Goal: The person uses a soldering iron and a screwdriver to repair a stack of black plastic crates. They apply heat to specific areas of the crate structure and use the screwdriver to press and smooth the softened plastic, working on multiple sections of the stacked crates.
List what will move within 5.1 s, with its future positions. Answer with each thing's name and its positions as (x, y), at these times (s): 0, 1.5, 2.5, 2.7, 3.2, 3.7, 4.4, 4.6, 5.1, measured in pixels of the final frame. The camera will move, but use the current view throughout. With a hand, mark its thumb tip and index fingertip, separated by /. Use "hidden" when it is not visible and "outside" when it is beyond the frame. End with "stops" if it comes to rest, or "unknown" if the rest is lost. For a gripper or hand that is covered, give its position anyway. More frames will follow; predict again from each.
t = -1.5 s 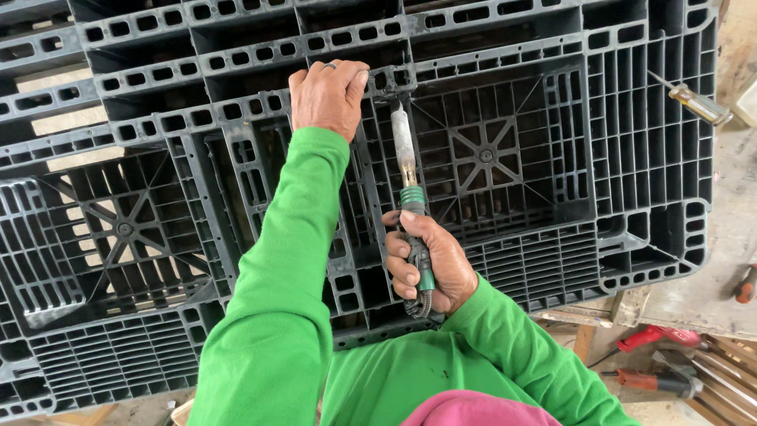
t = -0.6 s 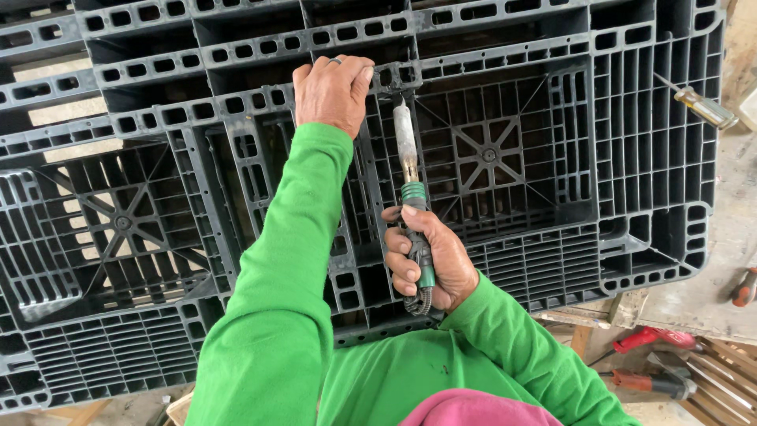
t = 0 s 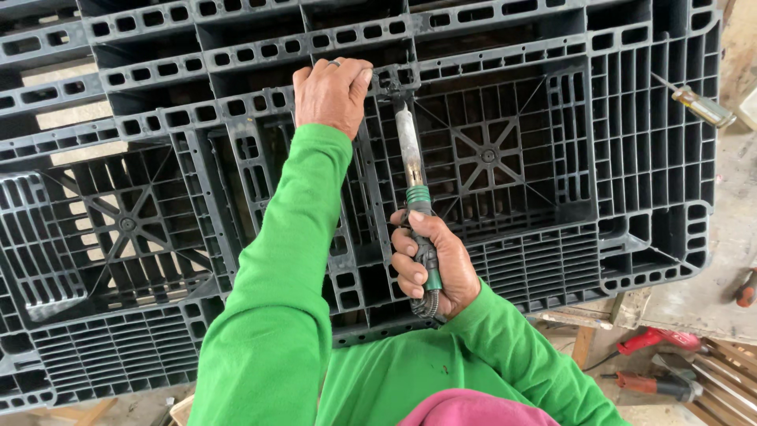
soldering iron with green and black handle: (418, 199) (411, 191) (418, 190) (413, 188) (421, 175) (448, 174) (515, 127) (509, 132) (486, 136)
left hand: (369, 69)/(367, 70) (368, 67)/(367, 66) (371, 60)/(371, 60) (372, 60)/(370, 61) (391, 56)/(392, 59) (373, 27)/(372, 25) (360, 21)/(371, 7) (332, 29)/(347, 1) (504, 174)/(534, 180)
right hand: (418, 214)/(398, 220) (411, 205)/(390, 214) (421, 204)/(397, 213) (416, 200)/(391, 211) (425, 187)/(399, 196) (440, 207)/(440, 191) (521, 169)/(522, 118) (515, 173)/(517, 120) (505, 172)/(503, 120)

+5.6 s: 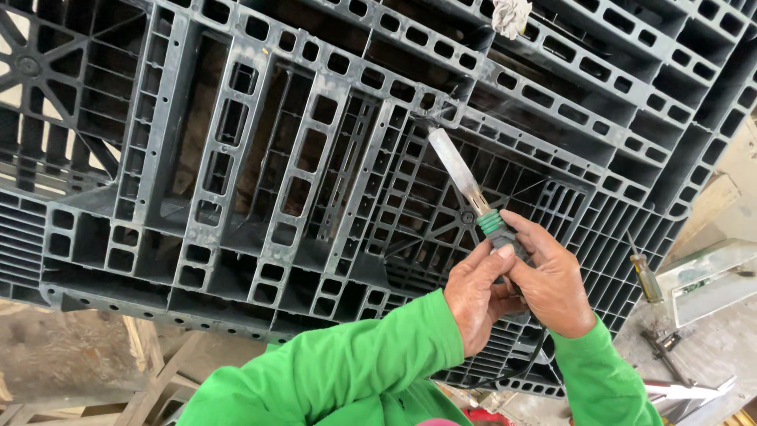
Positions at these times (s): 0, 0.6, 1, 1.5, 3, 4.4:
soldering iron with green and black handle: (490, 221) (488, 221) (485, 221) (485, 221) (486, 219) (482, 235)
left hand: (505, 249)/(520, 243) (502, 249)/(519, 244) (499, 246)/(518, 247) (501, 246)/(518, 247) (500, 244)/(520, 242) (491, 263)/(507, 267)
right hand: (501, 257)/(503, 215) (498, 255)/(503, 216) (498, 258)/(501, 216) (496, 257)/(500, 216) (498, 257)/(501, 214) (487, 269)/(494, 232)

